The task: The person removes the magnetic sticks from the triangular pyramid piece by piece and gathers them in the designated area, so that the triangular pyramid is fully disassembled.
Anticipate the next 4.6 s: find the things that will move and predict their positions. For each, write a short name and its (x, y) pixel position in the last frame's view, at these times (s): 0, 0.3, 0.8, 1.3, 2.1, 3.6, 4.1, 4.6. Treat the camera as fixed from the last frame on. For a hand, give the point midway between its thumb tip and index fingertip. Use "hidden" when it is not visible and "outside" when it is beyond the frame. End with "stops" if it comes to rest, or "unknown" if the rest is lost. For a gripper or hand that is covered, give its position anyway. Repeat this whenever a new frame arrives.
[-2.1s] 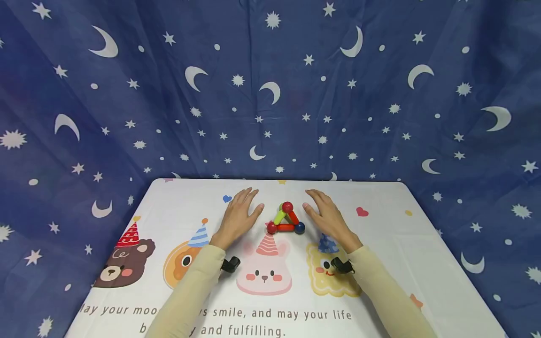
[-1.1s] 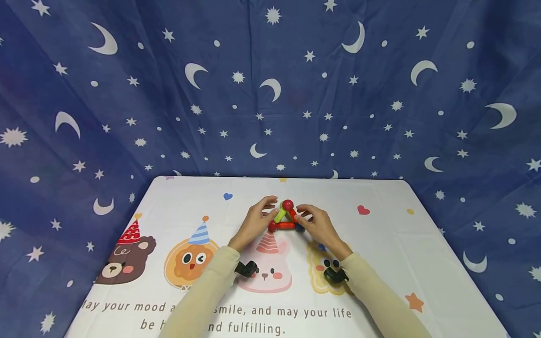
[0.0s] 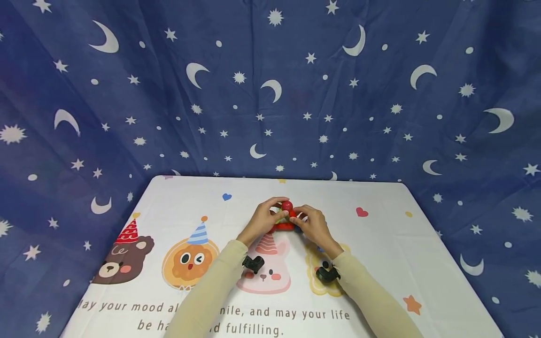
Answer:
red magnetic ball: (287, 206) (287, 205) (283, 203) (273, 201) (253, 204) (254, 217) stops
lime green magnetic stick: (278, 216) (277, 216) (276, 215) (272, 216) (262, 218) (266, 225) stops
left hand: (287, 206) (288, 206) (283, 203) (274, 200) (254, 205) (255, 218) stops
right hand: (290, 215) (290, 215) (293, 215) (296, 215) (306, 218) (307, 214) (282, 216) (269, 221)

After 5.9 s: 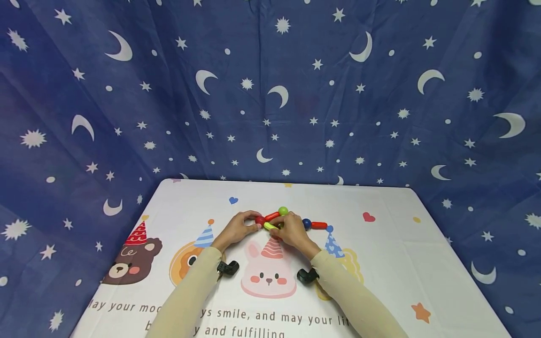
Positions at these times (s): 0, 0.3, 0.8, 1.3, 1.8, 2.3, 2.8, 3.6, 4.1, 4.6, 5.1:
red magnetic ball: (260, 221) (260, 221) (260, 219) (258, 214) (259, 208) (259, 207) (258, 208) (258, 208) (256, 209) (237, 201) (230, 201)
left hand: (261, 221) (261, 221) (260, 220) (259, 214) (258, 207) (259, 206) (259, 207) (259, 207) (257, 208) (237, 200) (230, 200)
right hand: (269, 227) (269, 228) (268, 229) (268, 233) (267, 234) (267, 234) (273, 213) stops

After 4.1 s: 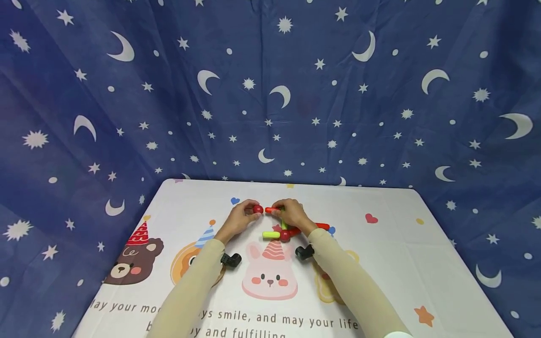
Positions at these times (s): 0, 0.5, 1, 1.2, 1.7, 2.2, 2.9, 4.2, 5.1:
red magnetic ball: (258, 209) (238, 202) (232, 201) stops
left hand: (259, 209) (239, 201) (232, 201) (232, 201) (230, 200) (226, 199) (241, 205) (270, 233) (269, 236)
right hand: (271, 210) (272, 210) (271, 211) (272, 210) (272, 210) (277, 205) (284, 212) (282, 232) (283, 234)

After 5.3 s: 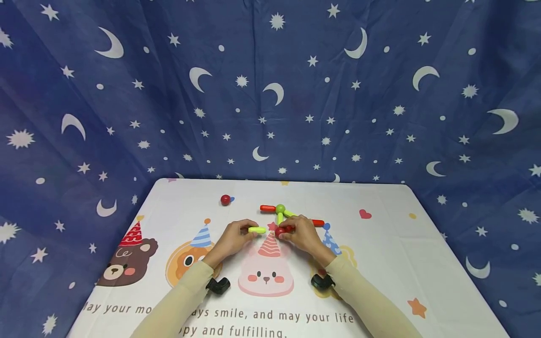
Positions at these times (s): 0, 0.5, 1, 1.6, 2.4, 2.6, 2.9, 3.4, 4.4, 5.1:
lime green magnetic stick: (257, 230) (238, 221) (227, 215) stops
left hand: (257, 230) (239, 222) (226, 215) (224, 212) (221, 211) (224, 211) (232, 209) (250, 208) (266, 206) (269, 209)
right hand: (278, 231) (278, 231) (278, 231) (278, 232) (278, 232) (279, 232) (281, 226) (283, 212) (279, 206) (279, 207)

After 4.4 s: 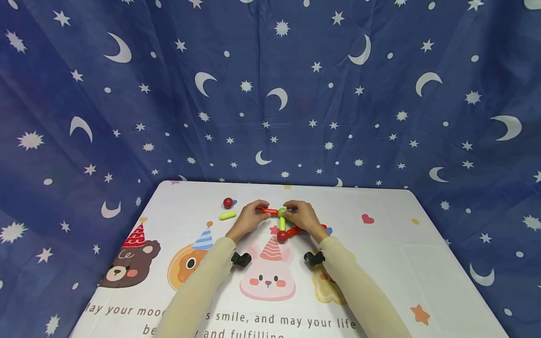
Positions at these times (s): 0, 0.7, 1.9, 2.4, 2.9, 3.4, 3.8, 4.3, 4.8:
red magnetic stick: (270, 211) (269, 212) (256, 216) (246, 218) (233, 218) (228, 217) stops
left hand: (269, 209) (271, 212) (258, 217) (248, 219) (235, 218) (229, 218) (227, 219) (227, 218) (226, 213)

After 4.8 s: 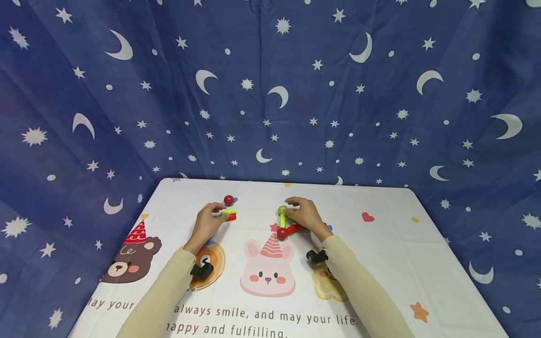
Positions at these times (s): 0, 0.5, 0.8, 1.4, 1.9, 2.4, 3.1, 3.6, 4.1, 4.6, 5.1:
left hand: (227, 211) (240, 213) (255, 218) (275, 230) (280, 233) (282, 233) (282, 232) (278, 229) (275, 225) (272, 219) (268, 217)
right hand: (284, 205) (290, 208) (293, 214) (291, 224) (290, 227) (289, 229) (288, 230) (289, 229) (290, 231) (294, 232) (294, 233)

